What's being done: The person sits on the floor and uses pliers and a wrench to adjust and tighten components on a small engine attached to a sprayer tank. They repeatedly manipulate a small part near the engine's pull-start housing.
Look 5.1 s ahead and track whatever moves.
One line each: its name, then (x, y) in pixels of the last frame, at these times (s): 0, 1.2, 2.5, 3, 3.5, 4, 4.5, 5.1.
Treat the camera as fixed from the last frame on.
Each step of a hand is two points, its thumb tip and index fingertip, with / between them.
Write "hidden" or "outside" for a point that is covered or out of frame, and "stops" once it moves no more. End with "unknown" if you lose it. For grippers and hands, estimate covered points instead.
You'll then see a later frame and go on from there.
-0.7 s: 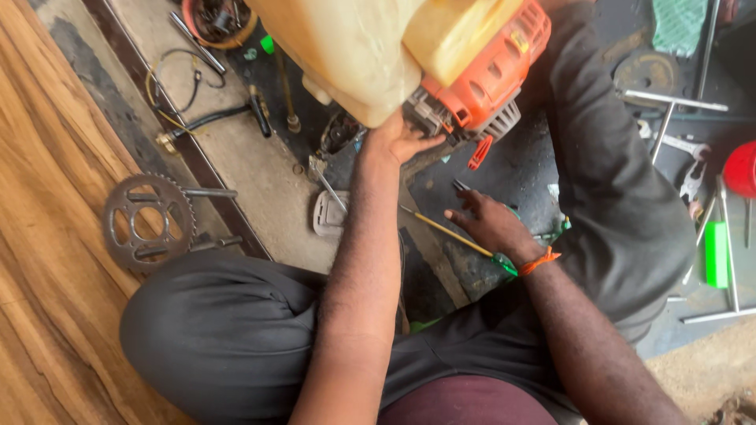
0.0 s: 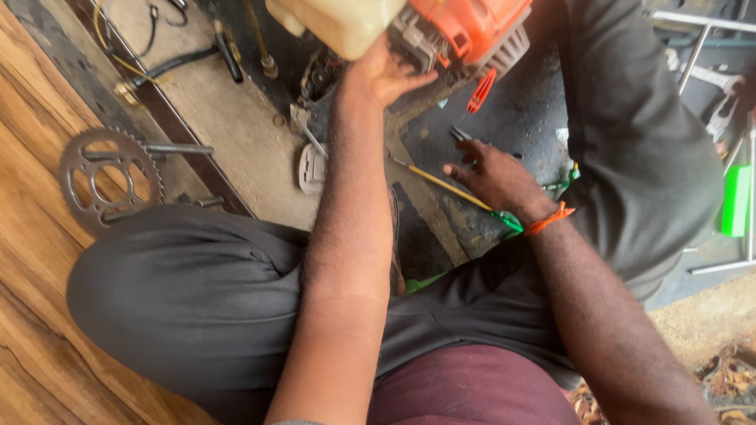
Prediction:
left hand: (385, 14)/(404, 24) (395, 9)/(411, 17) (392, 2)/(411, 13) (393, 8)/(411, 18) (382, 8)/(398, 11) (380, 19)/(388, 8) (395, 8)/(395, 13) (400, 2)/(387, 1)

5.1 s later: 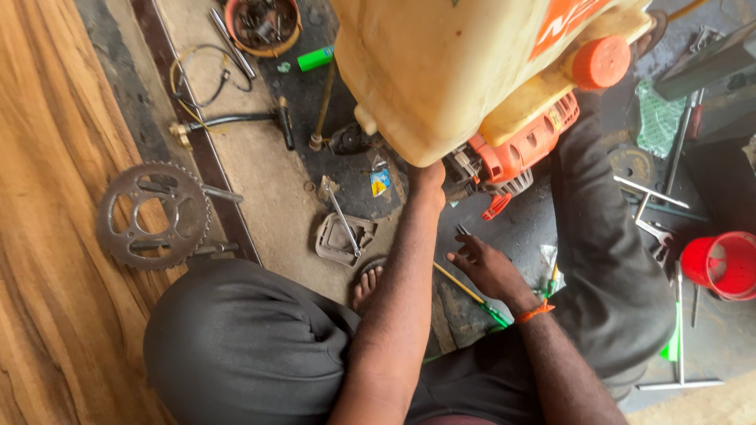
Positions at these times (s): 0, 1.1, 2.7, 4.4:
left hand: (437, 125)/(419, 120) (351, 85)/(346, 84) (265, 313)/(257, 245) (503, 263)/(503, 214)
right hand: (448, 255)/(460, 235) (539, 327)/(561, 299) (620, 283)/(644, 253) outside

